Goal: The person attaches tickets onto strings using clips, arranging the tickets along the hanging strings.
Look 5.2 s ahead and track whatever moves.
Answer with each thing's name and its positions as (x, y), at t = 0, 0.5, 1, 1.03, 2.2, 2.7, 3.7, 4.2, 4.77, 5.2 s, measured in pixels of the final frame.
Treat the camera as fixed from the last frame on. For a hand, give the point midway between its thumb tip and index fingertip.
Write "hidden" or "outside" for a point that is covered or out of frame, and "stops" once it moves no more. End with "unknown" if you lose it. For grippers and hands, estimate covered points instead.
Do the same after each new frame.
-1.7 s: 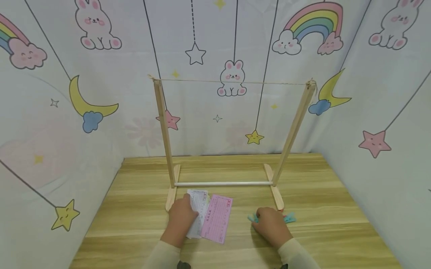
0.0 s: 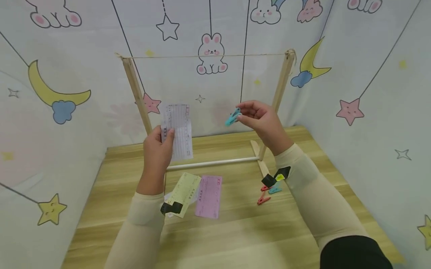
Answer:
white paper ticket: (178, 132) (173, 101) (165, 91) (164, 91) (158, 92) (156, 92) (157, 92) (158, 86) stops
yellow paper ticket: (184, 194) (184, 194) (184, 194) (184, 194) (184, 194) (184, 194) (184, 194) (184, 194) (184, 194) (161, 195)
blue clothespin: (233, 117) (222, 89) (180, 53) (177, 51) (152, 56) stops
left hand: (171, 130) (166, 98) (159, 89) (159, 89) (151, 90) (148, 89) (150, 101) (149, 131) (173, 176) (175, 188)
right hand: (233, 114) (222, 85) (179, 50) (176, 48) (147, 50) (144, 52) (153, 33) (208, 29) (228, 114) (225, 169)

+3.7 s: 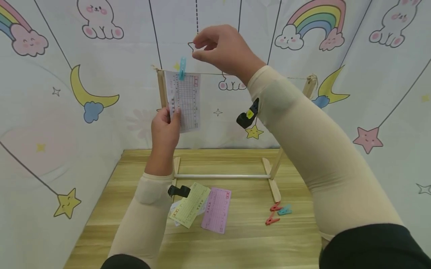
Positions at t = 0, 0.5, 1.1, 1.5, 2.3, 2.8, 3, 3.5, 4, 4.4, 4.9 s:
yellow paper ticket: (191, 205) (191, 205) (191, 205) (195, 202) (195, 201) (195, 202) (196, 201) (196, 200) (194, 201) (194, 198) (193, 191)
red clothespin: (276, 208) (276, 208) (276, 208) (276, 208) (275, 205) (274, 203) (274, 203) (275, 204) (276, 203) (279, 200) (281, 197)
left hand: (177, 109) (172, 138) (187, 183) (187, 195) (186, 196) (187, 196) (188, 196) (187, 196) (184, 190) (183, 188) (187, 184)
right hand: (191, 51) (240, 51) (249, 128) (238, 181) (274, 199) (271, 200) (272, 202) (271, 204) (274, 203) (276, 199) (277, 195)

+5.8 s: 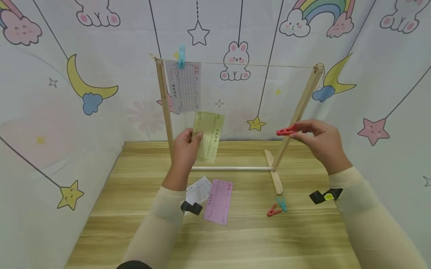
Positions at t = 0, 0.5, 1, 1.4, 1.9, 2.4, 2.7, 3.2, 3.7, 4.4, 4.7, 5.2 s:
yellow paper ticket: (207, 137) (212, 105) (215, 97) (215, 95) (215, 95) (215, 95) (215, 95) (215, 97) (218, 92) stops
red clothespin: (286, 132) (261, 78) (223, 55) (219, 59) stops
left hand: (198, 133) (204, 103) (206, 95) (206, 93) (205, 92) (205, 92) (205, 92) (206, 93) (202, 101) (191, 138) (191, 170) (192, 191)
right hand: (286, 130) (264, 77) (226, 50) (220, 53) (217, 56) (217, 60) (216, 60) (217, 58) (233, 47) (320, 94) (306, 150) (282, 200)

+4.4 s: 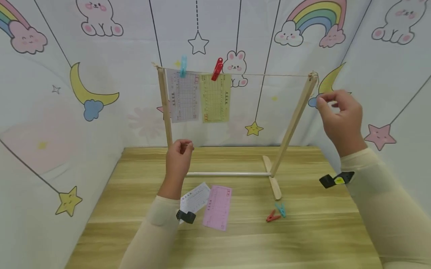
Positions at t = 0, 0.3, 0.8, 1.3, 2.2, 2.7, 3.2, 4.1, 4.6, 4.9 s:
white paper ticket: (194, 200) (194, 200) (195, 201) (194, 202) (195, 204) (191, 196) (199, 161) (239, 110) (242, 105) (241, 104)
blue clothespin: (281, 210) (281, 210) (281, 210) (278, 205) (285, 200) (288, 192) (294, 153) (262, 74) (246, 65) (246, 64)
left hand: (190, 143) (189, 175) (190, 195) (189, 196) (189, 196) (184, 187) (192, 160) (228, 110) (231, 106) (230, 105)
right hand: (313, 101) (302, 155) (279, 205) (271, 205) (278, 198) (283, 187) (292, 150) (263, 71) (247, 59) (246, 56)

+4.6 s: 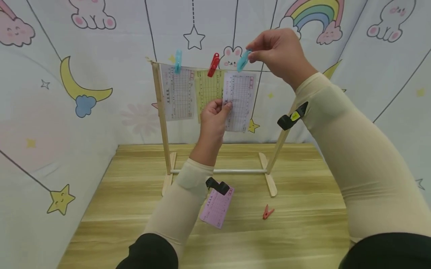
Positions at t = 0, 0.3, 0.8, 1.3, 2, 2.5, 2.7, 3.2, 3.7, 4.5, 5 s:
white paper ticket: (238, 102) (238, 101) (238, 100) (237, 100) (236, 103) (246, 97) stops
left hand: (228, 104) (226, 103) (225, 102) (225, 101) (223, 101) (222, 103) (221, 104) (213, 136) (211, 184) (215, 196) (216, 195)
right hand: (244, 55) (242, 52) (241, 59) (241, 60) (240, 60) (243, 63) (245, 64) (273, 65) (282, 163) (263, 207) (262, 208)

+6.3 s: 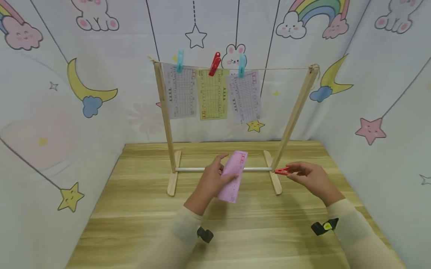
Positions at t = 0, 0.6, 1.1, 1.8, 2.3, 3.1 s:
pink paper ticket: (232, 176) (252, 149) (265, 123) (273, 104) stops
red clothespin: (282, 171) (296, 130) (302, 80) (283, 60) (278, 65) (278, 64)
left hand: (228, 163) (239, 130) (250, 114) (258, 97) (257, 95) (257, 93)
right hand: (282, 170) (295, 129) (301, 79) (283, 55) (276, 60) (272, 63)

